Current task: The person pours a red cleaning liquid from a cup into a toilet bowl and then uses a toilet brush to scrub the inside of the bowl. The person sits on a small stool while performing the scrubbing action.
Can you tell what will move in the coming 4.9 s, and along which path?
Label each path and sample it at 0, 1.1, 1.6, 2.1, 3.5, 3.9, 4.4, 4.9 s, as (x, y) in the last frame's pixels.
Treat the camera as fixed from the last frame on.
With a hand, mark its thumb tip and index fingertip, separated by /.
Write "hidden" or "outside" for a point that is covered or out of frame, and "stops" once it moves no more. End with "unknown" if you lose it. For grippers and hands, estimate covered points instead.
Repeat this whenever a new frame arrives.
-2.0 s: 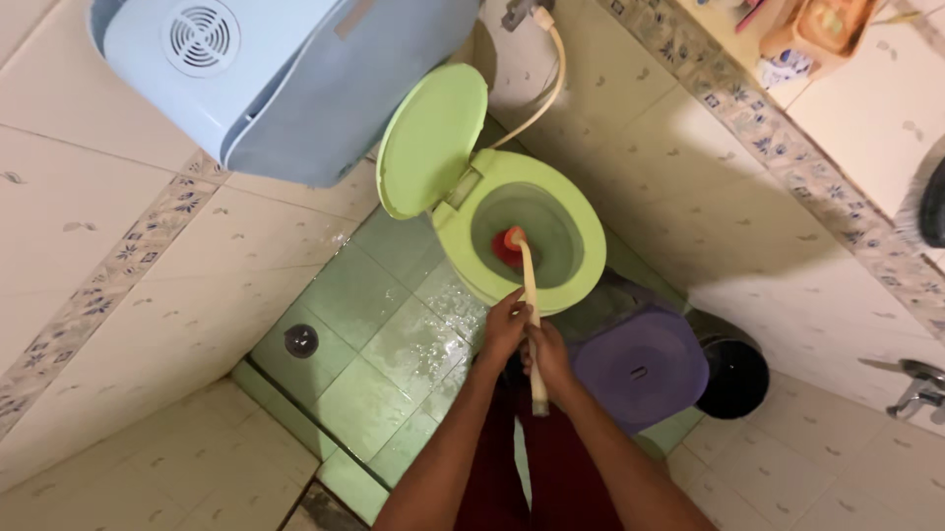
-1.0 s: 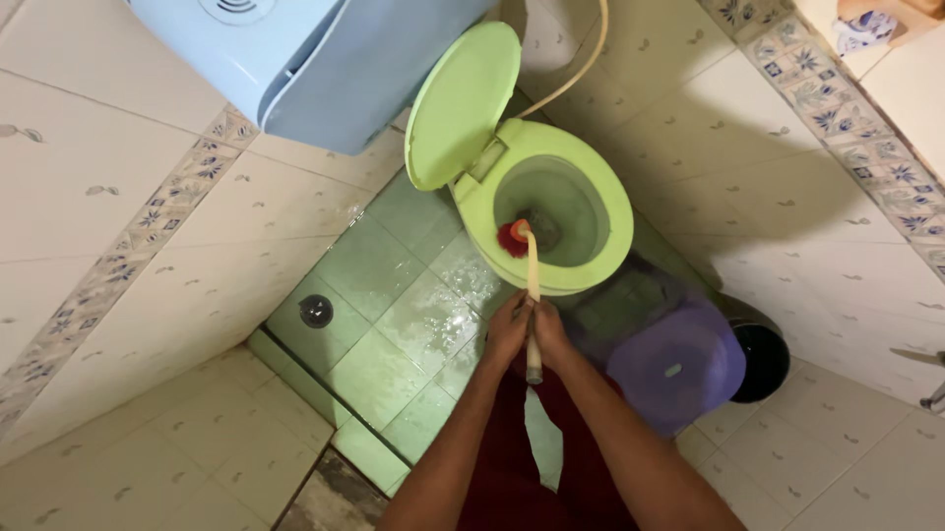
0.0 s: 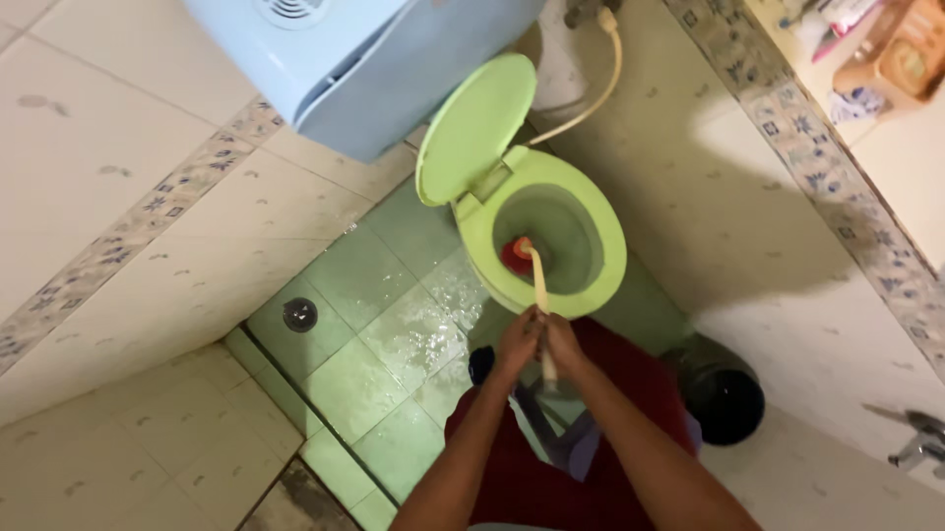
toilet brush with red bristles and cream handle: (542, 299) (591, 249) (595, 269) (587, 258) (594, 252) (591, 260) (594, 257) (580, 277)
left hand: (541, 321)/(536, 309) (595, 265)/(587, 254) (593, 277)/(585, 265) (597, 279)/(591, 264) (601, 285)/(594, 275) (599, 289)/(589, 275) stops
right hand: (543, 316)/(535, 321) (596, 264)/(599, 253) (603, 292)/(604, 265) (608, 282)/(604, 271) (638, 257)/(606, 249) (637, 257)/(602, 256) (640, 266)/(610, 254) (630, 272)/(596, 270)

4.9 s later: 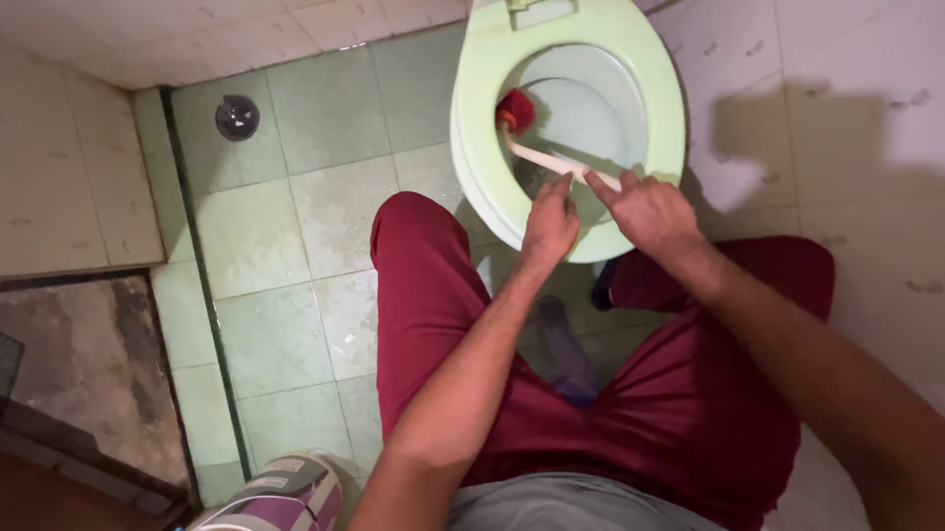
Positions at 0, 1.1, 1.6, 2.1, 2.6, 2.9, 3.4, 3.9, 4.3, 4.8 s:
toilet brush with red bristles and cream handle: (561, 165) (560, 174) (598, 185) (575, 157) (562, 162) (579, 156) (611, 163) (579, 155) (591, 171) (559, 163)
right hand: (629, 199)/(588, 169) (599, 213)/(577, 178) (630, 229)/(617, 190) (615, 205)/(595, 164) (609, 209)/(585, 169) (626, 171)/(590, 156) (654, 206)/(629, 170) (619, 179)/(587, 150) (618, 207)/(599, 170) (592, 188)/(562, 160)

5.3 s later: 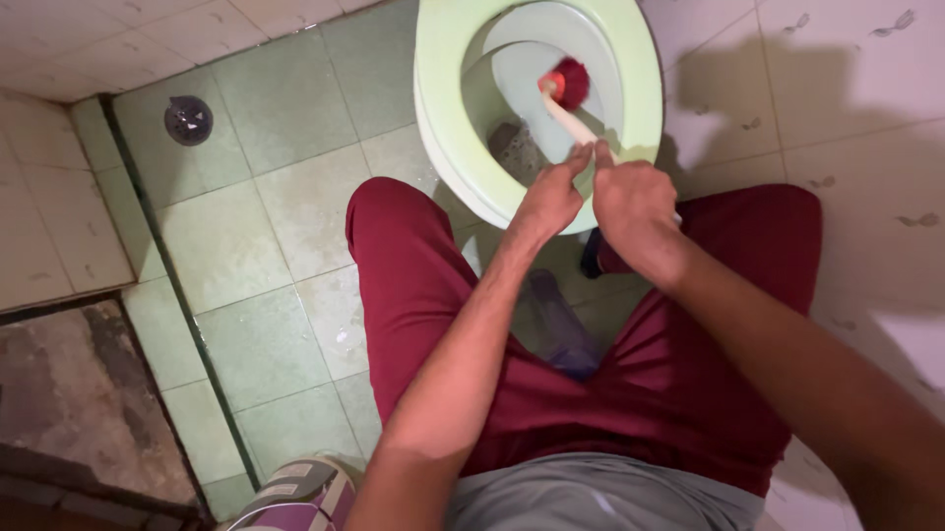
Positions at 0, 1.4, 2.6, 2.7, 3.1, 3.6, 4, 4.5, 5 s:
toilet brush with red bristles and cream handle: (591, 142) (582, 167) (581, 160) (580, 148) (591, 149) (572, 117) (571, 111) (585, 125) (559, 107)
left hand: (565, 189)/(589, 147) (577, 189)/(575, 171) (576, 193)/(576, 152) (578, 179)/(565, 133) (561, 197)/(587, 153) (559, 172)/(564, 119) (574, 158)/(562, 109) (589, 149)/(586, 130) (547, 132)/(557, 116)
right hand: (615, 185)/(605, 147) (589, 214)/(584, 171) (584, 196)/(590, 157) (581, 189)/(578, 145) (604, 197)/(597, 149) (604, 160)/(582, 114) (603, 162)/(584, 115) (624, 160)/(600, 124) (586, 133)/(558, 102)

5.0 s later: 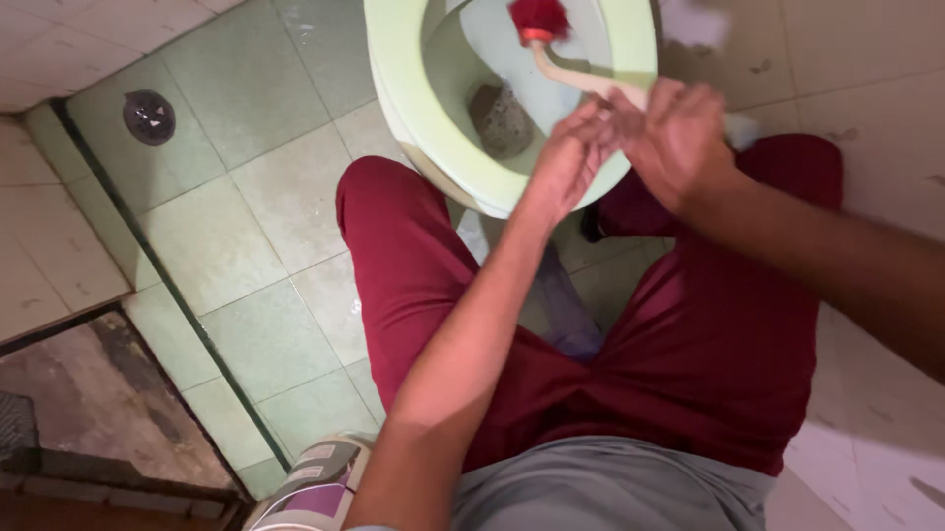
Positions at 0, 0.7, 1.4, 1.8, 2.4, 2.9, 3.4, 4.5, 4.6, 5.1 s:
toilet brush with red bristles and cream handle: (620, 93) (666, 125) (654, 163) (631, 151) (675, 195) (657, 202) (626, 154) (644, 152) (645, 159) (681, 130)
left hand: (604, 120)/(615, 101) (650, 128)/(668, 126) (653, 180)/(654, 169) (635, 162)/(625, 143) (659, 189)/(651, 213) (646, 190)/(646, 215) (624, 169)/(615, 135) (625, 222)/(613, 192) (633, 216)/(618, 189) (697, 217)/(687, 191)
right hand: (651, 125)/(621, 88) (700, 168)/(678, 128) (670, 221)/(675, 182) (648, 205)/(641, 174) (692, 248)/(688, 198) (671, 252)/(666, 201) (625, 228)/(646, 172) (628, 197)/(627, 163) (630, 180)/(615, 169) (659, 150)/(645, 161)

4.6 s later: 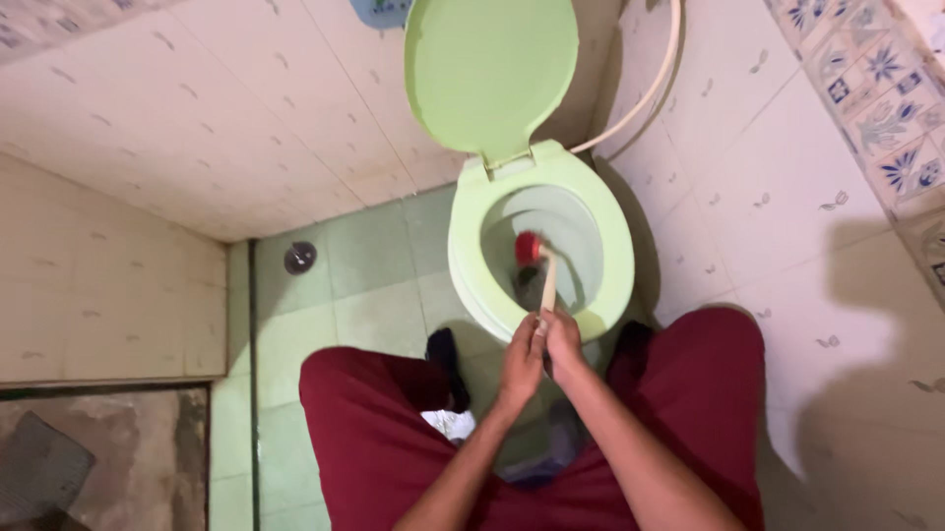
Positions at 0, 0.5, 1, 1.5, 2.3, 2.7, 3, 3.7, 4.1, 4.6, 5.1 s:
toilet brush with red bristles and cream handle: (549, 292) (563, 270) (541, 272) (537, 276) (534, 290) (520, 289) (527, 285) (532, 283) (525, 279) (526, 292) (526, 311)
left hand: (539, 329)/(532, 312) (564, 317)/(561, 302) (550, 325)/(543, 306) (545, 337)/(536, 321) (512, 320)/(503, 294) (501, 307)/(490, 298) (498, 301)/(488, 293) (492, 279)/(487, 274) (472, 277)/(472, 274) (476, 300)/(475, 295) (500, 335)/(507, 313)
right hand: (542, 308)/(535, 302) (565, 291)/(556, 298) (537, 296)/(536, 301) (535, 304)/(528, 287) (520, 299)/(512, 303) (517, 299)/(511, 311) (539, 304)/(532, 273) (550, 291)/(552, 285) (549, 288)/(549, 281) (540, 299)/(541, 292) (551, 307)/(539, 300)

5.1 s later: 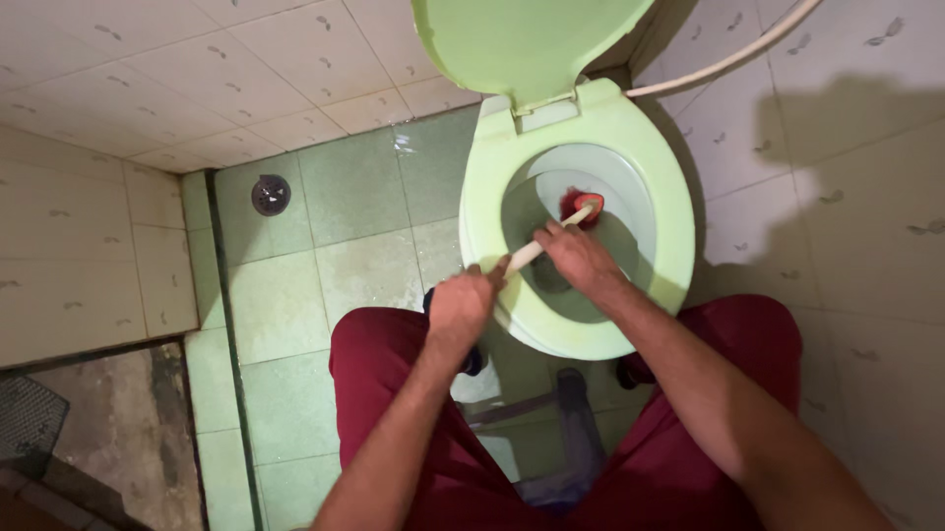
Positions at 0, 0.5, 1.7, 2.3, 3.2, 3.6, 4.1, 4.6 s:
toilet brush with red bristles and cream handle: (529, 254) (555, 278) (589, 278) (602, 266) (616, 266) (604, 265) (612, 255) (564, 298)
left hand: (499, 283)/(506, 257) (558, 323)/(552, 298) (624, 287)/(634, 293) (626, 281)/(630, 284) (643, 282)/(607, 268) (636, 300)/(595, 269) (588, 290)/(579, 269) (574, 279)/(564, 272)
right hand: (556, 248)/(543, 240) (570, 284)/(543, 266) (589, 289)/(567, 271) (597, 276)/(579, 255) (614, 273)/(596, 244) (620, 265)/(608, 281) (621, 266)/(599, 271) (568, 297)/(565, 320)

